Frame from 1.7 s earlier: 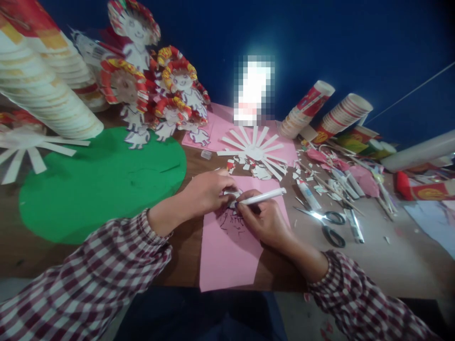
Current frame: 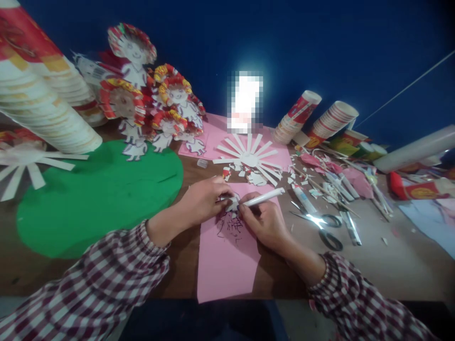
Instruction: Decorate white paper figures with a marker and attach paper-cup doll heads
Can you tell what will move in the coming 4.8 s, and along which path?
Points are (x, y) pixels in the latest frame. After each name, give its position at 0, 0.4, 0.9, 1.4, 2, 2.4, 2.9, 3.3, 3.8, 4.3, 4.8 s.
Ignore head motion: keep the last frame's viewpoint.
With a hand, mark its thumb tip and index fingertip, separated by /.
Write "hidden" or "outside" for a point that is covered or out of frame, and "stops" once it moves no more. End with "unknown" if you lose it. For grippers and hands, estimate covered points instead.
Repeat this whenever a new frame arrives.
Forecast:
white marker pen: (262, 198) (261, 198) (261, 198) (261, 197) (263, 196) (262, 196) (270, 191) (284, 187) (290, 183) (284, 192) (284, 202)
left hand: (228, 200)/(234, 198) (228, 200)/(233, 197) (226, 200)/(233, 198) (224, 200)/(233, 198) (226, 200)/(233, 197) (224, 200)/(233, 197) (227, 196)/(233, 196) (228, 183)/(232, 182) (220, 180)/(223, 178) (220, 229)/(227, 226) (208, 241)/(217, 237)
right hand: (242, 206)/(239, 211) (241, 206)/(239, 211) (242, 206)/(240, 210) (242, 207)/(241, 210) (243, 206)/(243, 210) (244, 207)/(242, 210) (251, 196)/(251, 201) (264, 187)/(262, 191) (271, 183)/(267, 187) (266, 192)/(260, 188) (266, 199)/(259, 195)

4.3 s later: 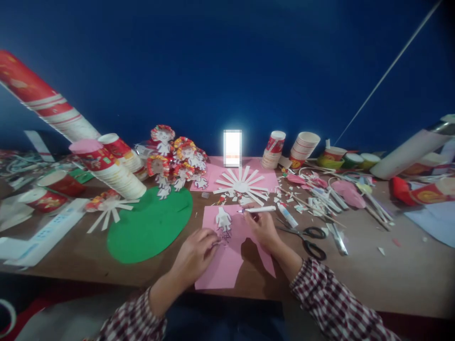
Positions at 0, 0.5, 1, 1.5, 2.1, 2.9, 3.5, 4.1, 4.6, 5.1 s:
white marker pen: (259, 210) (258, 218) (265, 241) (257, 226) (257, 211) (247, 215) stops
left hand: (214, 242)/(220, 240) (207, 250)/(214, 248) (214, 251)/(219, 249) (213, 238)/(219, 235) (219, 211)/(224, 213) (226, 214)/(230, 214) stops
right hand: (244, 212)/(242, 209) (244, 217)/(240, 214) (248, 238)/(245, 234) (240, 227)/(239, 225) (241, 210)/(241, 210) (231, 217)/(232, 219) stops

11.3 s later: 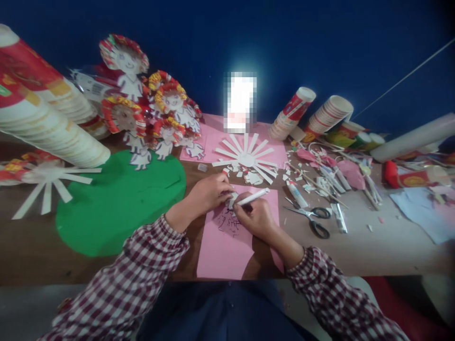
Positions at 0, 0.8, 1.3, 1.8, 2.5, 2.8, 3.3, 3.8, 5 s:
white marker pen: (252, 197) (263, 192) (268, 187) (270, 191) (283, 190) (282, 197) (265, 187) (258, 188) (251, 190)
left hand: (230, 195)/(233, 193) (230, 194)/(233, 192) (231, 190)/(235, 190) (228, 188)/(232, 187) (244, 233)/(244, 213) (245, 228)/(242, 206) (244, 236)/(240, 210) (214, 215)/(218, 208) (224, 193)/(231, 196)
right hand: (235, 206)/(236, 207) (242, 198)/(243, 201) (256, 186)/(255, 189) (248, 192)/(249, 191) (264, 185)/(262, 182) (262, 192)/(261, 190) (245, 192)/(244, 191) (237, 195)/(237, 194) (233, 198)/(234, 199)

